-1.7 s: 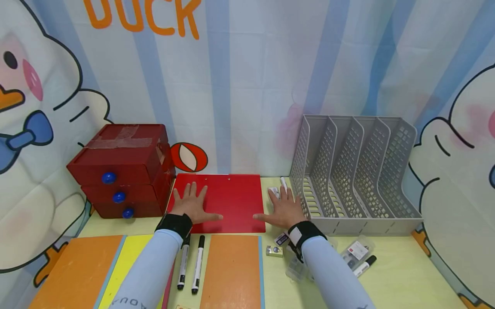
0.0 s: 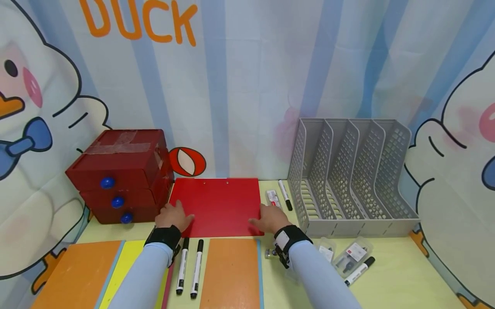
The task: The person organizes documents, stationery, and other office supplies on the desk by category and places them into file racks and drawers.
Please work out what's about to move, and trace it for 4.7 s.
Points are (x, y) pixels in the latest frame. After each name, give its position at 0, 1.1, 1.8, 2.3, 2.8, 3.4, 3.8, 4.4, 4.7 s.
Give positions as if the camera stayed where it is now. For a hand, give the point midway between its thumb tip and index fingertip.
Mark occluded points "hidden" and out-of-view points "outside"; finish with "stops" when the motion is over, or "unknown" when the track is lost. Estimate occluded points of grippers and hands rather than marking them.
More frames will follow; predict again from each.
red clip file folder: (216, 207) (219, 207) (222, 202) (225, 193) (227, 179) (234, 165) (238, 186) (238, 186) (249, 169)
left hand: (189, 208) (185, 212) (184, 206) (184, 205) (190, 188) (191, 177) (201, 186) (192, 193) (194, 191)
right hand: (253, 213) (259, 206) (263, 199) (269, 187) (277, 181) (276, 169) (276, 174) (265, 179) (271, 168)

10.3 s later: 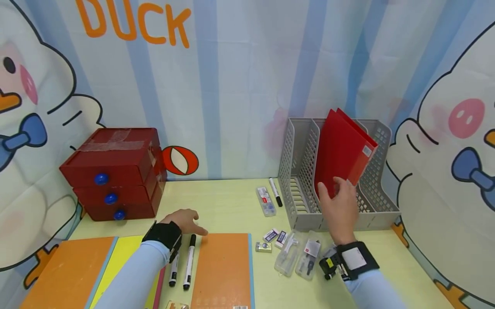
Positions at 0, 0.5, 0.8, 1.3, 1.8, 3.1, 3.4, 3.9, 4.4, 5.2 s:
orange notebook with blue spine: (224, 272) (224, 272) (224, 272) (223, 267) (223, 264) (231, 225) (233, 218) (244, 206) (289, 172) (317, 161)
left hand: (204, 222) (211, 230) (213, 236) (213, 235) (211, 233) (217, 200) (220, 196) (224, 193) (218, 199) (202, 215)
right hand: (320, 180) (255, 227) (244, 252) (244, 249) (245, 246) (250, 207) (250, 204) (261, 193) (298, 168) (321, 158)

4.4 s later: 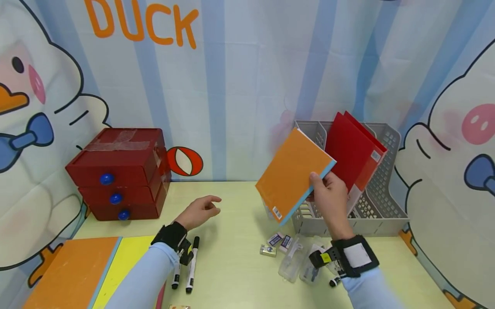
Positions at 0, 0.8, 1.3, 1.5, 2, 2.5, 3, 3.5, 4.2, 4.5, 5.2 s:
orange notebook with blue spine: (295, 176) (324, 165) (315, 165) (314, 166) (313, 172) (314, 171) (316, 167) (315, 173) stops
yellow notebook with pink spine: (127, 262) (127, 262) (127, 262) (127, 262) (127, 262) (127, 262) (127, 262) (152, 274) (184, 253) (184, 252) (184, 248)
left hand: (222, 201) (206, 217) (205, 217) (205, 218) (207, 220) (207, 221) (183, 221) (164, 242) (187, 225) (181, 228) (177, 222)
right hand: (305, 172) (328, 162) (318, 164) (316, 166) (315, 180) (315, 176) (310, 173) (273, 190) (250, 222) (246, 226) (245, 227)

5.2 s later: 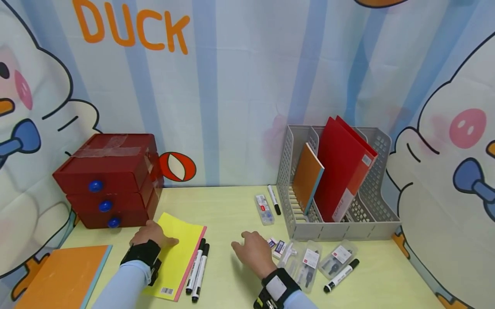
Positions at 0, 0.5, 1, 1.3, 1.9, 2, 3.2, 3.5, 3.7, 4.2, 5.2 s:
yellow notebook with pink spine: (175, 256) (179, 241) (196, 210) (212, 218) (225, 210) (229, 208) (296, 189) (316, 180) (319, 175) (310, 171) (305, 178)
left hand: (169, 229) (169, 210) (181, 182) (201, 186) (201, 195) (201, 196) (189, 217) (186, 222) (186, 224) (184, 226) (185, 228)
right hand: (238, 233) (238, 232) (237, 214) (239, 206) (246, 198) (249, 196) (307, 170) (325, 164) (326, 162) (315, 163) (308, 184)

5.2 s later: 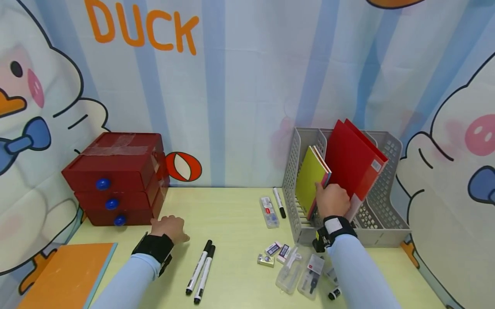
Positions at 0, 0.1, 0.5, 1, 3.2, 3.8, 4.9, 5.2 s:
orange notebook with blue spine: (72, 276) (72, 276) (72, 276) (72, 276) hidden (109, 261) (112, 262) (123, 263)
left hand: (189, 228) (189, 228) (187, 229) (180, 230) unknown
right hand: (314, 188) (315, 188) (315, 189) (309, 190) (261, 227) (258, 226) (256, 228) (254, 228)

